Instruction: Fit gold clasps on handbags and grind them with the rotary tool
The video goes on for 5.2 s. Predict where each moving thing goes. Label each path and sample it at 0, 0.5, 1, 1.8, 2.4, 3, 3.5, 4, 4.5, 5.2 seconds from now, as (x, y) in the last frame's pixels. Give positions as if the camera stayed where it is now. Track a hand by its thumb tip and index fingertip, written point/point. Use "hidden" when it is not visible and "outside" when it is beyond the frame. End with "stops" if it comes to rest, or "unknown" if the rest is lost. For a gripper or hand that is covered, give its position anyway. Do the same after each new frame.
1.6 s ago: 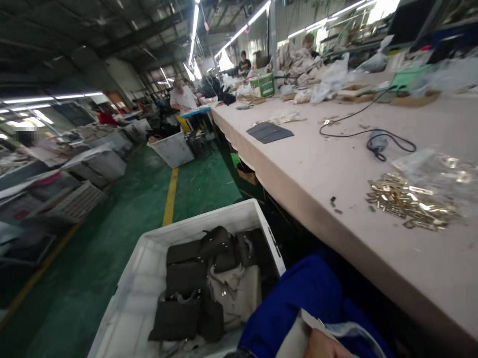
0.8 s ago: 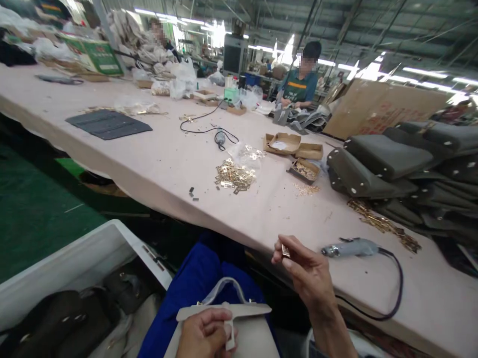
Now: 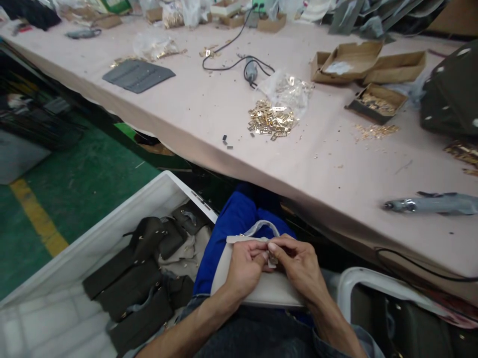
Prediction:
beige handbag: (261, 278) (259, 282) (258, 284) (259, 286) (260, 285) (263, 287) (275, 296) (278, 289) stops
gold clasp: (272, 259) (269, 265) (268, 265) (268, 267) (268, 265) (270, 263) (278, 253) (280, 247) (279, 247) (278, 253)
left hand: (277, 249)/(276, 249) (273, 255)/(277, 250) (273, 259)/(274, 253) (272, 259)/(266, 251) (272, 262)/(267, 252) (270, 262)/(274, 246) (286, 256)/(286, 247) (286, 253)/(283, 250) (284, 253)/(282, 251) (278, 257)/(287, 250)
right hand: (269, 245)/(265, 245) (267, 250)/(265, 252) (264, 252)/(268, 252) (266, 255)/(269, 258) (271, 272)/(261, 262) (275, 267)/(266, 266) (282, 244)/(283, 260) (285, 245)/(282, 249) (282, 244)/(282, 244) (284, 246)/(281, 250)

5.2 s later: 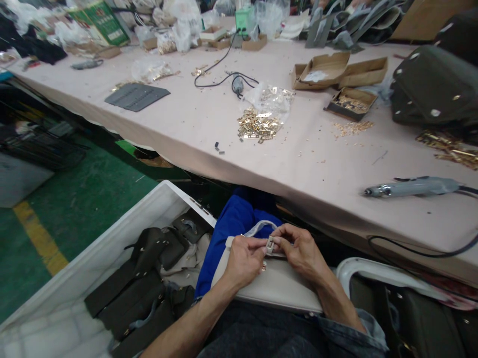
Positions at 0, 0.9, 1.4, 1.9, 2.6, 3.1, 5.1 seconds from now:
right hand: (275, 238)/(273, 242) (273, 237)/(271, 237) (274, 241)/(272, 245) (278, 241)/(276, 245) (275, 246)/(275, 247) (270, 249)/(269, 242) unknown

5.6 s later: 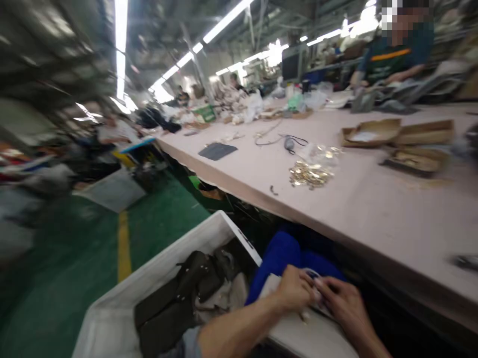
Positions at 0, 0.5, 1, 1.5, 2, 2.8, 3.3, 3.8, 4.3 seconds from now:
beige handbag: (302, 326) (325, 324) (294, 283) (306, 281) (294, 271) (306, 284) (308, 302) (304, 303) (305, 305)
gold clasp: (317, 289) (324, 284) (328, 284) (313, 277) (302, 265) (306, 269) (304, 265) (304, 271) (304, 272)
gold clasp backing plate: hidden hidden hidden hidden (311, 184) (311, 188) (319, 234) (305, 264) (306, 269)
left hand: (328, 284)/(321, 282) (323, 289)/(323, 282) (329, 289)/(323, 278) (309, 281)/(305, 271) (298, 272)/(297, 263) (301, 276)/(301, 266) (305, 272)/(307, 273) (307, 270)/(310, 276) (305, 272)/(310, 276)

